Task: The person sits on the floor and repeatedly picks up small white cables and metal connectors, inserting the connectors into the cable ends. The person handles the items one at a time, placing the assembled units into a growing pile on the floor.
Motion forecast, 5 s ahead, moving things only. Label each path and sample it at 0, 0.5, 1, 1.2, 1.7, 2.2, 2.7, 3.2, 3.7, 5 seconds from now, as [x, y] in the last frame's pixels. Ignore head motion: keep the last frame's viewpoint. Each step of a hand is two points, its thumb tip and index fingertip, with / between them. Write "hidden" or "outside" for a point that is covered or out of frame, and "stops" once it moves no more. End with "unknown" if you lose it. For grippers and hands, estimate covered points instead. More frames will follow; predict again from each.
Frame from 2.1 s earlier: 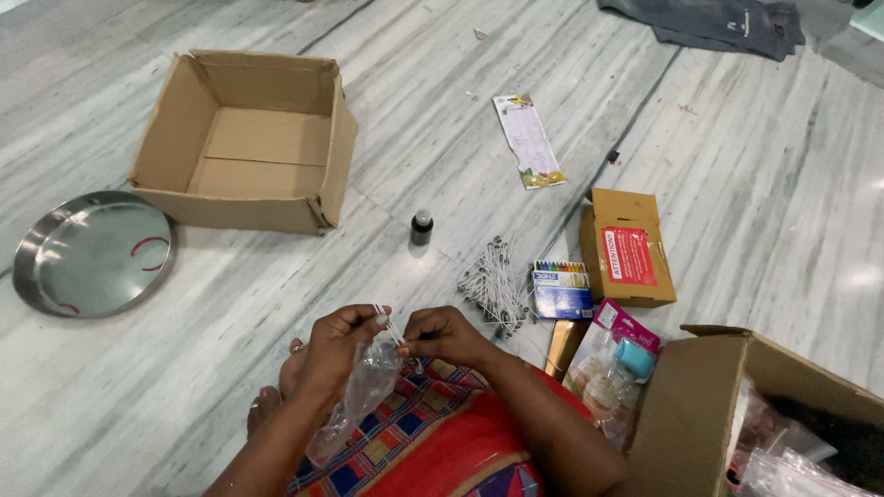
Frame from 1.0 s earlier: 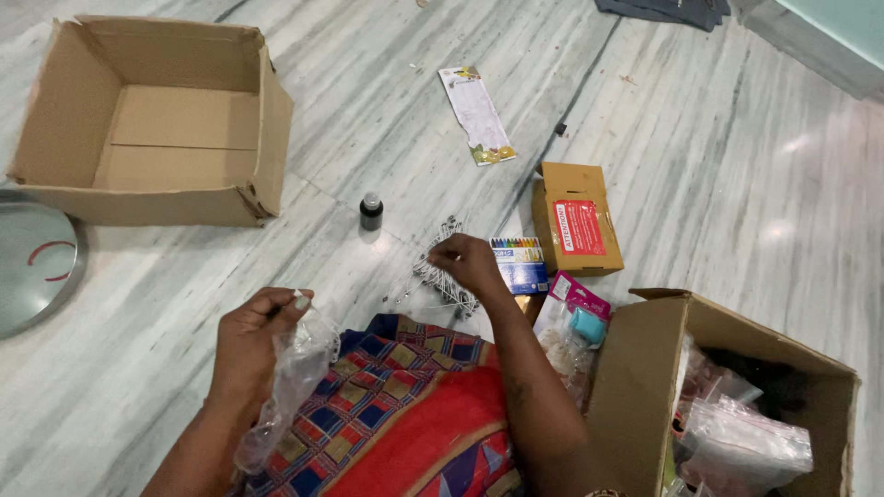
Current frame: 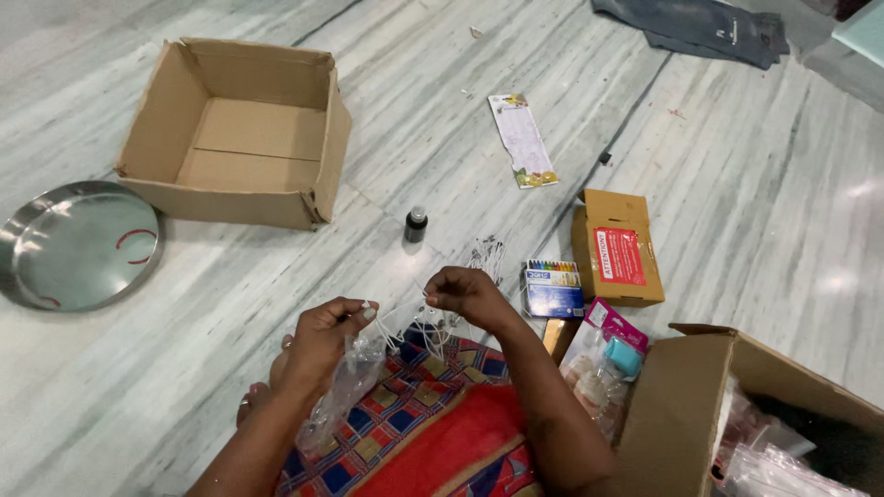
bundle of white metal-tipped cables: [383, 327] [382, 325] [368, 311] [329, 280] [352, 306] [348, 302] [347, 301] [346, 314] [347, 318] [394, 340]
clear plastic bag: [344, 387] [347, 383] [343, 379] [312, 378] [318, 372] [322, 367] [320, 366] [316, 372] [311, 369] [339, 393]
small bunch of white cables: [430, 329] [427, 342] [424, 347] [436, 351] stops
left hand: [371, 315]/[374, 307] [369, 312]/[372, 304] [355, 300]/[358, 293] [331, 285]/[331, 279] [339, 294]/[341, 284] [338, 293]/[339, 285] [337, 288]/[338, 285] [335, 295]/[338, 292] [321, 288]/[328, 285] [363, 311]/[373, 304]
right hand: [431, 302]/[430, 296] [429, 303]/[425, 292] [414, 320]/[409, 310] [417, 297]/[416, 293] [413, 285]/[416, 283] [394, 308]/[395, 308] [386, 311]/[385, 313] [400, 319]/[403, 317] [398, 292]/[403, 289] [377, 314]/[367, 333]

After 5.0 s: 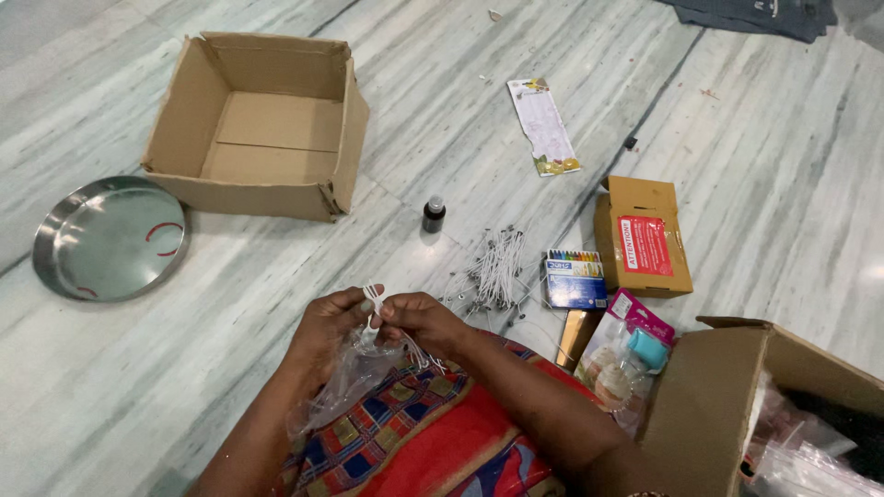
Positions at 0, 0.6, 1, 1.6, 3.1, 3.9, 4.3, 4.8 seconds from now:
bundle of white metal-tipped cables: [401, 331] [384, 337] [389, 344] [366, 326] [362, 321] [366, 317] [365, 316] [375, 322]
clear plastic bag: [347, 384] [347, 374] [349, 379] [333, 373] [330, 366] [335, 364] [332, 365] [341, 367]
left hand: [369, 303]/[379, 295] [375, 302]/[374, 312] [378, 310]/[386, 308] [360, 295]/[358, 299] [348, 292]/[348, 292] [353, 290]/[354, 291] [350, 290]/[351, 292] [360, 295]/[361, 296]
right hand: [383, 305]/[374, 324] [386, 308]/[384, 256] [402, 306]/[364, 286] [414, 327]/[424, 320] [412, 300]/[414, 296] [396, 296]/[390, 290] [433, 312]/[440, 305] [393, 311]/[394, 309]

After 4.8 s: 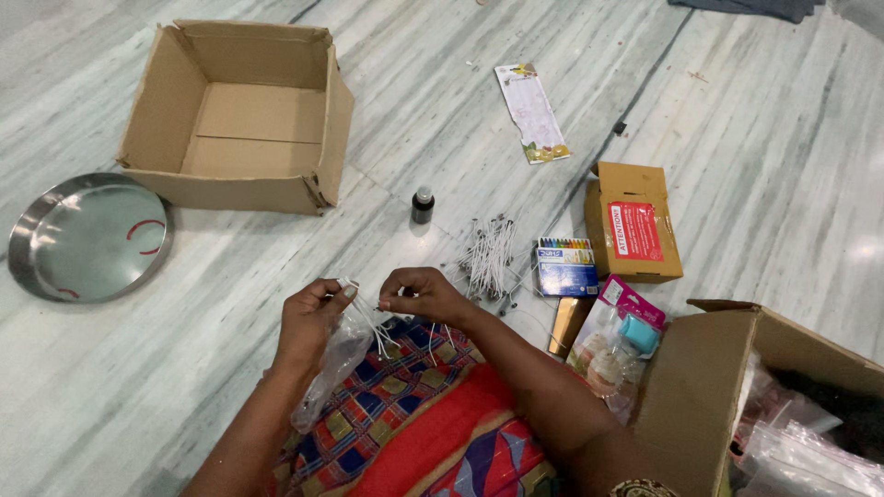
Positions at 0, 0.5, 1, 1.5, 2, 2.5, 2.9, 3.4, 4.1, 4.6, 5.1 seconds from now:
right hand: [385, 305]/[386, 304] [376, 313]/[363, 293] [436, 302]/[425, 304] [406, 281]/[411, 276] [387, 309]/[372, 287] [386, 315]/[365, 296] [383, 309]/[366, 286] [375, 309]/[359, 292] [424, 312]/[425, 310] [414, 285]/[414, 278] [391, 293]/[387, 287]

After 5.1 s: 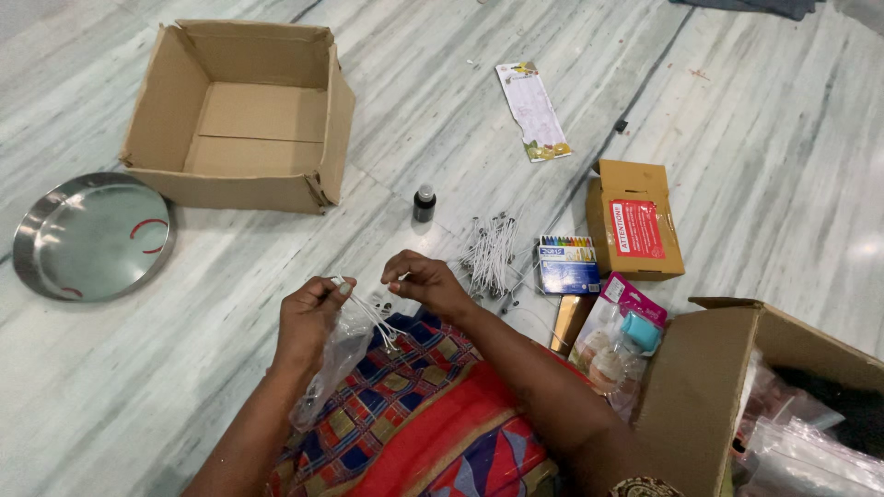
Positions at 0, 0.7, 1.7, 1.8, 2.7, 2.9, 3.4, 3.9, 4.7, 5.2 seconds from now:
bundle of white metal-tipped cables: [369, 312] [369, 312] [368, 309] [367, 311] [351, 300] [339, 295] [306, 314] [285, 316] [288, 308] [232, 351]
clear plastic bag: [333, 362] [335, 362] [339, 367] [338, 371] [331, 362] [320, 360] [251, 311] [274, 344] [237, 334] [222, 344]
left hand: [346, 287]/[352, 285] [347, 287]/[353, 285] [354, 293]/[357, 287] [357, 294]/[358, 287] [343, 292]/[344, 283] [334, 288]/[335, 280] [307, 315]/[305, 309] [262, 314]/[259, 314] [268, 289]/[269, 291] [196, 333]/[205, 333]
right hand: [390, 289]/[386, 283] [384, 305]/[372, 273] [378, 314]/[357, 283] [380, 301]/[367, 277] [440, 241]/[437, 225] [501, 252]/[499, 244] [499, 262]/[505, 257] [493, 257]/[501, 253] [456, 270]/[460, 264] [454, 273]/[458, 264]

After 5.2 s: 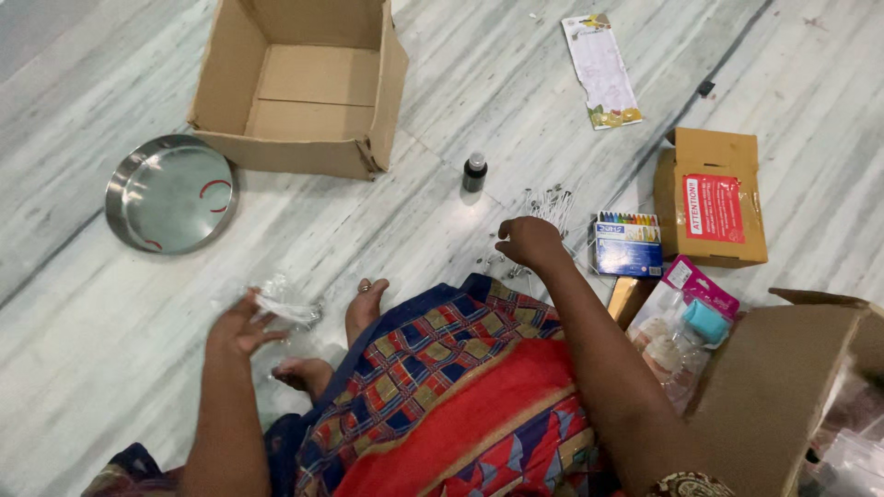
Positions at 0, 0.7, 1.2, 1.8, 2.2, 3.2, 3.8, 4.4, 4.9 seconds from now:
bundle of white metal-tipped cables: [283, 308] [310, 276] [394, 320] [402, 303] [400, 297] [385, 307] [384, 310] [400, 321] [408, 329]
clear plastic bag: [269, 304] [294, 312] stops
few white metal-tipped cables: hidden hidden [519, 269] [448, 286] [423, 310] hidden hidden hidden hidden
few white metal-tipped cables: hidden hidden hidden hidden hidden hidden hidden [500, 289] [438, 314]
left hand: [252, 289]/[260, 290] [264, 234]/[273, 240] [391, 269]/[395, 274] [386, 263]/[395, 254] [388, 258]/[401, 257] [370, 259]/[381, 266] [367, 260]/[380, 264] [392, 269]/[405, 276] [408, 280]/[425, 283]
right hand: [499, 248]/[504, 239] [525, 244]/[524, 240] [514, 245]/[509, 239] [456, 286]/[445, 280] [431, 304]/[421, 299] [532, 202]/[542, 187] [530, 233]/[545, 242] [490, 253]/[492, 257] [445, 290]/[434, 281]

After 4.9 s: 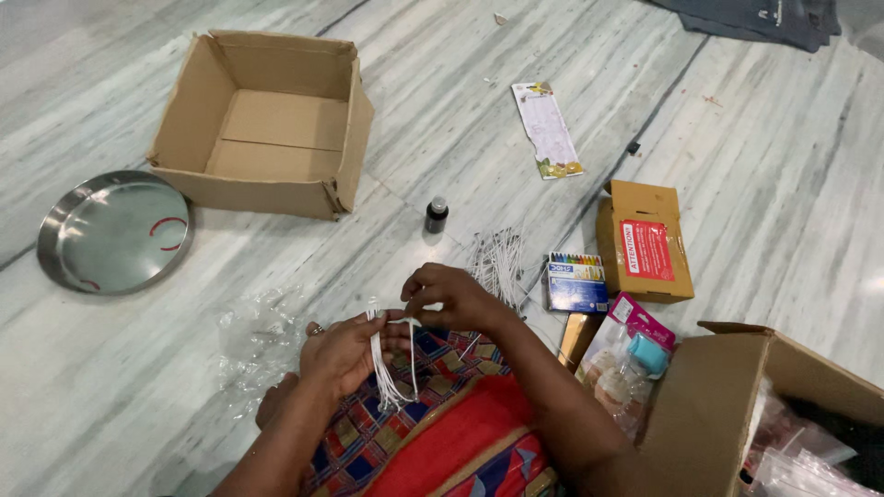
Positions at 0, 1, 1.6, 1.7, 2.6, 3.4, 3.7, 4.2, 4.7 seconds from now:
bundle of white metal-tipped cables: [380, 363] [377, 357] [369, 332] [373, 329] [381, 328] [374, 316] [368, 327] [357, 346] [348, 329]
few white metal-tipped cables: [412, 345] [397, 311] [412, 318] [390, 309] [390, 310] hidden hidden hidden hidden
left hand: [380, 314]/[397, 317] [375, 312]/[393, 309] [354, 295]/[367, 298] [355, 296]/[369, 296] [359, 293]/[378, 289] [395, 322]/[386, 327] [407, 346]/[401, 336] [333, 287]/[319, 312] [332, 286]/[344, 296]
right hand: [419, 322]/[408, 312] [409, 302]/[406, 294] [400, 305]/[401, 300] [391, 312]/[392, 307] [389, 317]/[389, 314] [409, 300]/[412, 244] [380, 364]/[367, 275] [356, 364]/[365, 379] [382, 342]/[376, 340]

